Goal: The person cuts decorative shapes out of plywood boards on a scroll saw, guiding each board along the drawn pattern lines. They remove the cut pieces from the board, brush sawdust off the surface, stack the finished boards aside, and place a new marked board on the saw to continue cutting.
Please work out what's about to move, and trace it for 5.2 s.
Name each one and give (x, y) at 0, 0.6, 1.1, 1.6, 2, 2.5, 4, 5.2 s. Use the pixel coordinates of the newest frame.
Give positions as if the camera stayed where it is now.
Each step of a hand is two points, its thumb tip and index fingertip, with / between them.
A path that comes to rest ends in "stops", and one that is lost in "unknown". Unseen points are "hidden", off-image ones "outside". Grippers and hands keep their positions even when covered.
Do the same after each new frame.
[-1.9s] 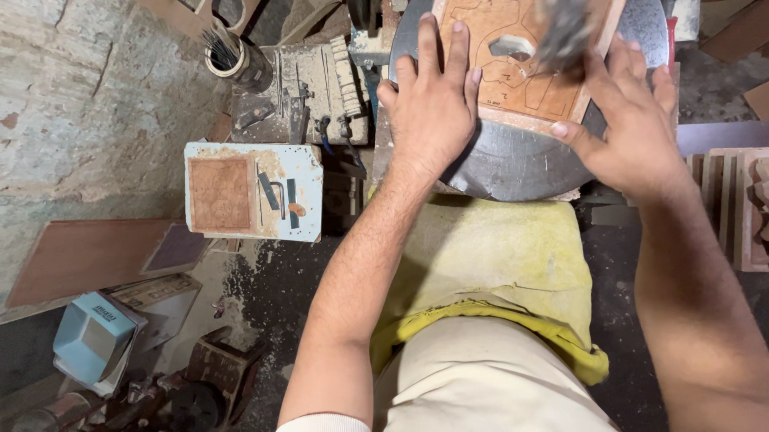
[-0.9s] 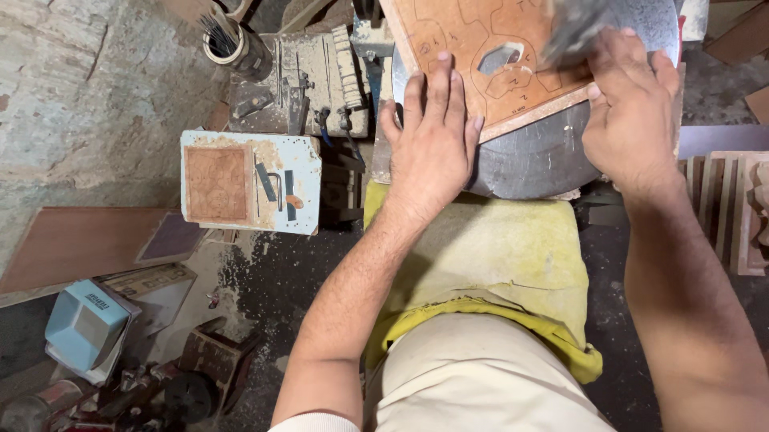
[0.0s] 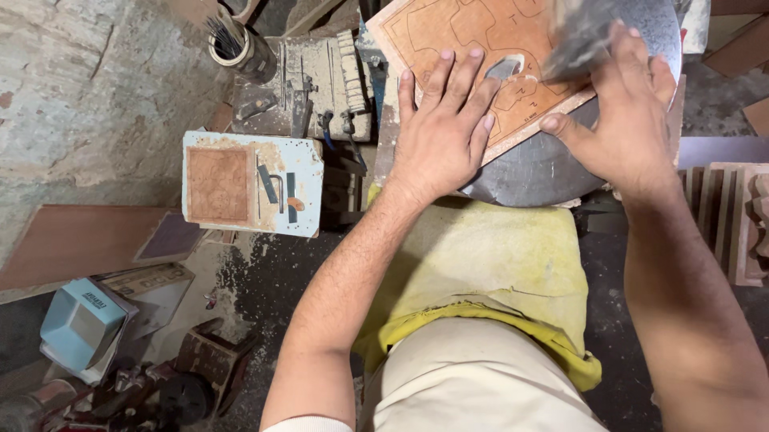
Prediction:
plywood board with drawn pattern and cut-out hole: (488, 47) (486, 44) (483, 45) (477, 63) (473, 83) (474, 98) (479, 101) (484, 65)
left hand: (487, 119)/(493, 77) (489, 117)/(493, 75) (495, 122)/(491, 72) (407, 44)/(390, 2) (400, 85)/(383, 54) (407, 127)/(401, 112) (419, 145)/(412, 138) (406, 63)/(398, 62)
right hand: (543, 125)/(586, 56) (540, 118)/(581, 43) (524, 127)/(587, 52) (535, 126)/(572, 57) (551, 110)/(569, 56) (562, 86)/(562, 69) (568, 75)/(565, 55) (572, 76)/(571, 47)

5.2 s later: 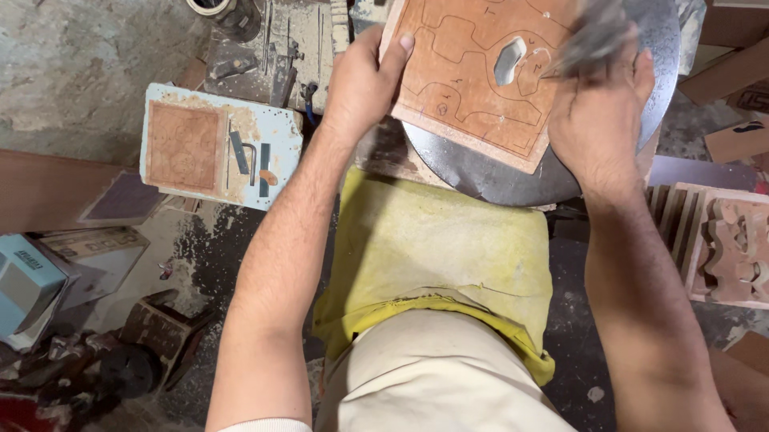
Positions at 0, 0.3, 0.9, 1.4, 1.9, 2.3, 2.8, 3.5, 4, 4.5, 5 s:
plywood board with drawn pattern and cut-out hole: (485, 53) (487, 46) (488, 38) (485, 44) (474, 71) (470, 82) (474, 94) (477, 98) (479, 96) (481, 101) (489, 114)
left hand: (406, 38)/(396, 37) (409, 23)/(397, 32) (414, 7)/(403, 13) (408, 31)/(387, 22) (523, 55)/outside (518, 59)/(540, 13) (510, 68)/(520, 15) (509, 65)/(513, 12) (509, 60)/(512, 5) (509, 63)/(511, 7) (513, 62)/(533, 13)
right hand: (572, 77)/(574, 47) (570, 74)/(592, 39) (572, 83)/(586, 49) (572, 75)/(596, 21) (566, 68)/(562, 58) (562, 72)/(560, 38) (539, 158)/(580, 82) (553, 148)/(579, 74) (557, 141)/(584, 72) (553, 141)/(583, 88) (569, 129)/(588, 75)

